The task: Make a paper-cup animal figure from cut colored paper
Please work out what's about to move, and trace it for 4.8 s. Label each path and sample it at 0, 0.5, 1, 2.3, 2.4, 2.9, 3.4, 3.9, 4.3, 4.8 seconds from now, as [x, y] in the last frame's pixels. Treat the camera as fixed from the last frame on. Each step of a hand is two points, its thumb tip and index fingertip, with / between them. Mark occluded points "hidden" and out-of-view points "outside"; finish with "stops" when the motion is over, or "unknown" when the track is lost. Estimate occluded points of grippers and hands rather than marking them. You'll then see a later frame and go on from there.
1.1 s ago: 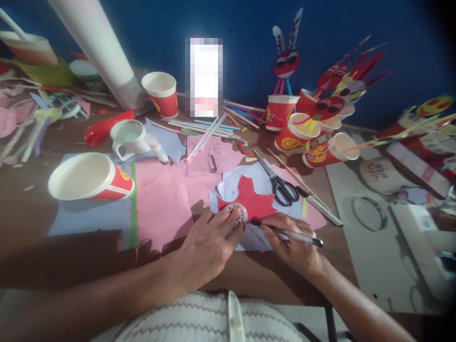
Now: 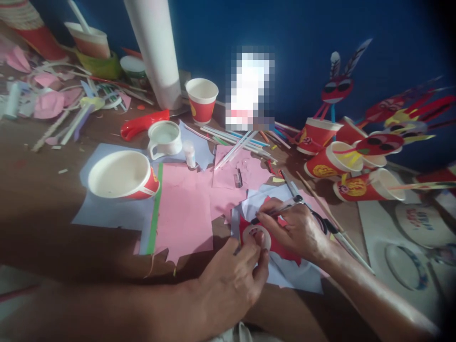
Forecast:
black and white marker pen: [279, 209] [255, 216] [261, 201] [312, 302] [306, 306] [264, 306] [257, 300] [285, 327] [318, 306] [318, 247]
left hand: [252, 271]/[265, 251] [256, 275]/[265, 256] [252, 271]/[265, 251] [266, 257]/[273, 245] [266, 256]/[275, 247] [264, 256]/[274, 243] [263, 252]/[273, 240] [262, 251]/[272, 241] [266, 257]/[275, 241] [270, 285]/[275, 249]
right hand: [262, 214]/[260, 220] [245, 221]/[249, 234] [248, 208]/[249, 215] [288, 280]/[287, 289] [283, 283]/[281, 290] [259, 284]/[253, 278] [259, 276]/[246, 270] [279, 305]/[264, 296] [298, 286]/[292, 289] [300, 246]/[294, 244]

